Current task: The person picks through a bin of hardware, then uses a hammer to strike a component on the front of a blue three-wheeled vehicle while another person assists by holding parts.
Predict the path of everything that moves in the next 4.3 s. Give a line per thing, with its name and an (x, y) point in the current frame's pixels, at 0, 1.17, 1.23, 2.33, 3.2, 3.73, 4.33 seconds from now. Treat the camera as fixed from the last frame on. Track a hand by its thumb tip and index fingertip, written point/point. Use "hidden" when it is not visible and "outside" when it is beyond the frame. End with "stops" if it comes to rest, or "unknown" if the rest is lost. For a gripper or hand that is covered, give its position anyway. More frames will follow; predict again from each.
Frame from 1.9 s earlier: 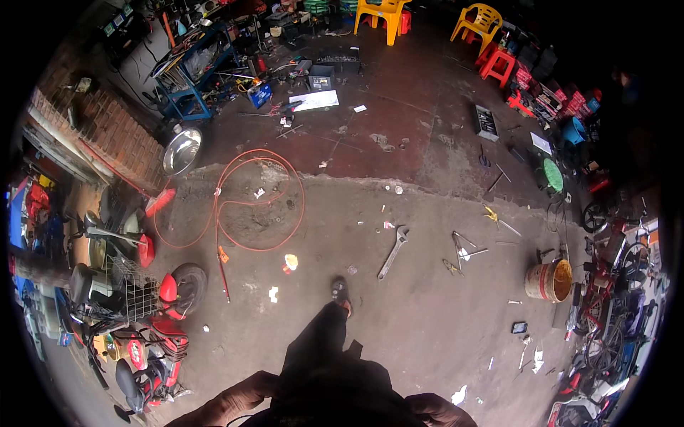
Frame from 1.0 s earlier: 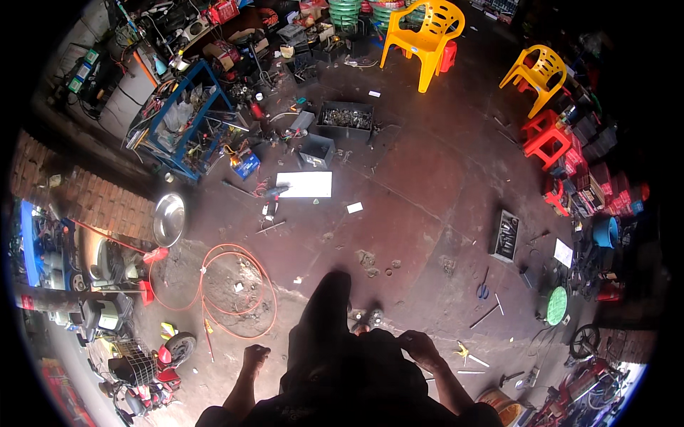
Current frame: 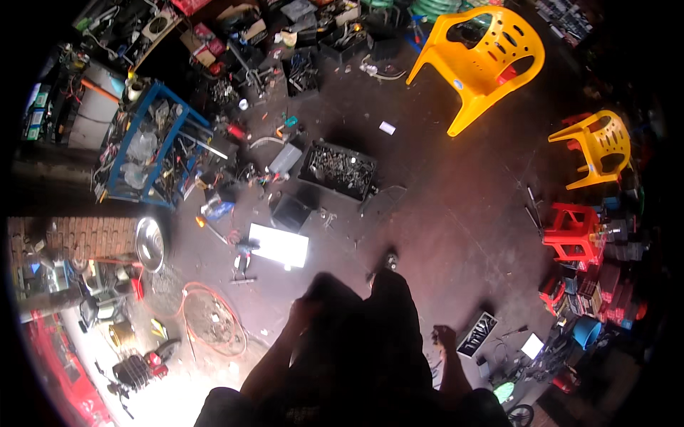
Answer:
left hand: (318, 306)/(315, 301) (369, 198)/(366, 195) (367, 197)/(363, 194) (357, 194)/(353, 192) (359, 193)/(355, 191) stops
right hand: (434, 327)/(432, 328) (367, 168)/(368, 166) (366, 167)/(367, 165) (353, 165)/(354, 157) (345, 169)/(346, 168) (346, 164)/(347, 159) (344, 164)/(347, 160)

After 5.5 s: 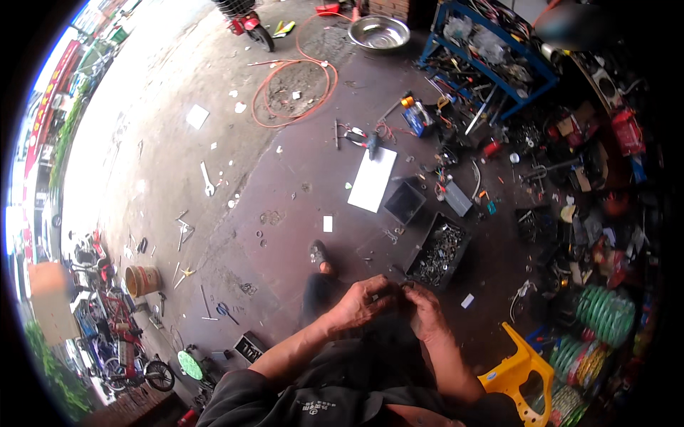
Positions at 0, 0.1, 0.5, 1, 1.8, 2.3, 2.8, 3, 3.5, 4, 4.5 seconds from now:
small metal bolt: (398, 291) (354, 282) (219, 232) (178, 161) (138, 108) (144, 76) (149, 51) (157, 37) (160, 24) (180, 3) outside
left hand: (392, 299)/(397, 290) (351, 293)/(355, 283) (221, 242)/(219, 232) (175, 166)/(173, 162) (137, 111)/(136, 109) (144, 77)/(144, 78) (149, 51)/(149, 52) (156, 38)/(156, 38) (159, 25)/(159, 26) (179, 2)/(181, 2) outside
right hand: (408, 285)/(399, 284) (367, 277)/(357, 277) (219, 223)/(218, 226) (178, 154)/(181, 161) (138, 104)/(141, 108) (144, 72)/(145, 75) (151, 47)/(151, 50) (158, 34)/(158, 37) (161, 22)/(161, 24) (182, 1)/(182, 2) outside

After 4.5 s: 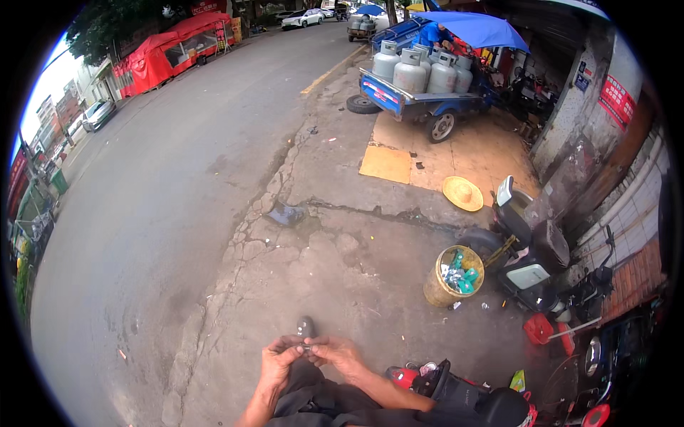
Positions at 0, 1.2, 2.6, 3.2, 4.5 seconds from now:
small metal bolt: (306, 348) (420, 123) (489, 98) (494, 88) hidden
left hand: (304, 348)/(302, 340) (416, 122)/(417, 120) (489, 97)/(489, 98) (493, 87)/(492, 86) (484, 82)/(483, 81)
right hand: (318, 347)/(314, 346) (425, 124)/(422, 126) (500, 136)/(500, 136) (501, 111)/(501, 113) (499, 73)/(501, 71)

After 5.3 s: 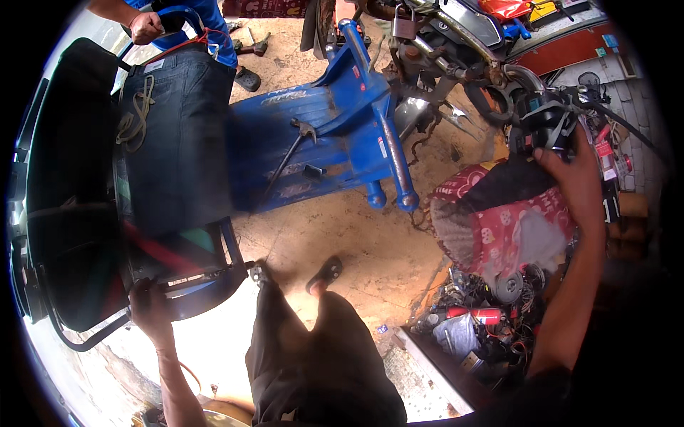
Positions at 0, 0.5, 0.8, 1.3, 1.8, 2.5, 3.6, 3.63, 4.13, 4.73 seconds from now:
small metal bolt: hidden (322, 150) (361, 118) (414, 132) (408, 128) (402, 133) (424, 142) (426, 140) hidden hidden
claw hammer with yellow-marked head: (287, 156) (287, 156) (287, 156) (287, 156) (287, 156) (287, 156) (293, 154) (293, 154) (334, 140) (374, 119)
tricycle handlebar assembly with red hand muffs: (470, 45) (425, 9) stops
left hand: (157, 282)/(154, 274) (322, 155)/(320, 149) (356, 115)/(356, 114) (390, 75)/(390, 73) (398, 73)/(397, 70) (388, 85)/(378, 73) (291, 168)/(286, 161) (291, 165)/(285, 161) (341, 151)/(357, 167) (384, 132)/(402, 146)
right hand: (555, 151)/(573, 120) (333, 142)/(327, 144) (372, 113)/(366, 115) (427, 121)/(412, 126) (417, 123)/(409, 121) (410, 130)/(405, 131) (425, 142)/(424, 139) (429, 137)/(429, 134) (427, 52)/(440, 46) (435, 43)/(431, 38)

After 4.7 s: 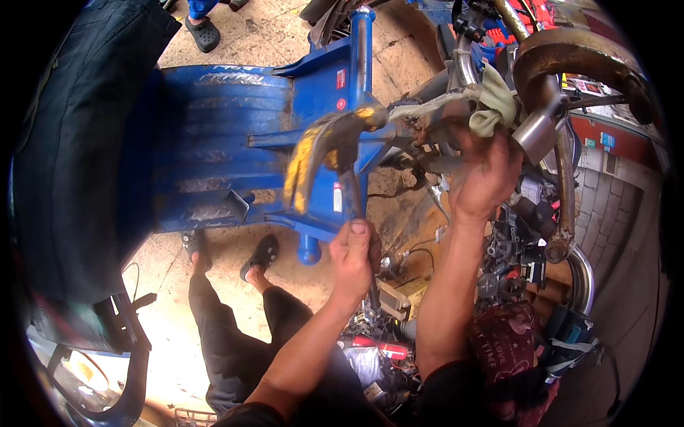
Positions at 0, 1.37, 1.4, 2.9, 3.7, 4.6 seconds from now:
small metal bolt: hidden (382, 170) (380, 170) (402, 130) stops
claw hammer with yellow-marked head: (351, 197) (309, 205) (308, 205) (257, 223) (342, 184) (345, 187)
left hand: (356, 218)/(371, 237) (318, 225)/(323, 244) (320, 225)/(322, 242) (280, 249)/(276, 261) (340, 207)/(340, 215) (352, 201)/(348, 213)
right hand: (504, 130)/(495, 111) (400, 167)/(393, 158) (396, 166)/(389, 157) (413, 125)/(401, 119) (413, 126)/(400, 133) (413, 129)/(403, 129)

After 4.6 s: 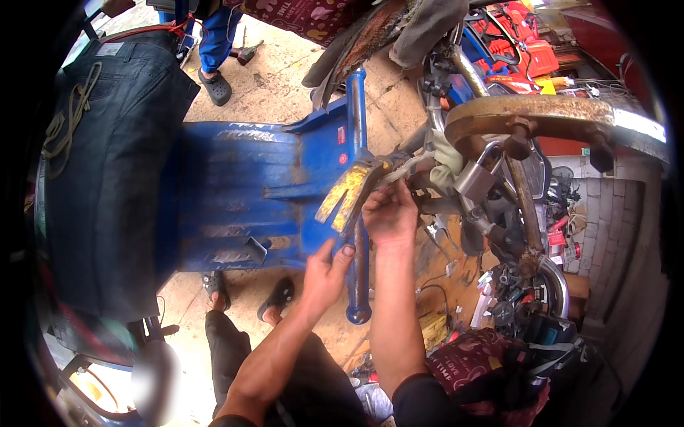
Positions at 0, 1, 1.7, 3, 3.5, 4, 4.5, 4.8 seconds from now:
small metal bolt: (394, 183) (409, 185) (408, 184) (407, 189) hidden hidden hidden hidden
claw hammer with yellow-marked head: (342, 235) (341, 243) (339, 247) (315, 257) (327, 188) (344, 181) (346, 178) (355, 169)
left hand: (352, 244)/(351, 255) (353, 250)/(355, 255) (361, 251)/(357, 251) (325, 264)/(329, 274) (329, 194)/(322, 228) (349, 176)/(323, 213) (355, 172)/(329, 207) (363, 165)/(336, 201)
right hand: (403, 179)/(394, 180) (408, 192)/(411, 188) (412, 189)/(410, 184) (414, 194)/(415, 189) (384, 193)/(398, 183) (360, 201)/(398, 185) (376, 203)/(398, 189) (375, 217)/(390, 207)

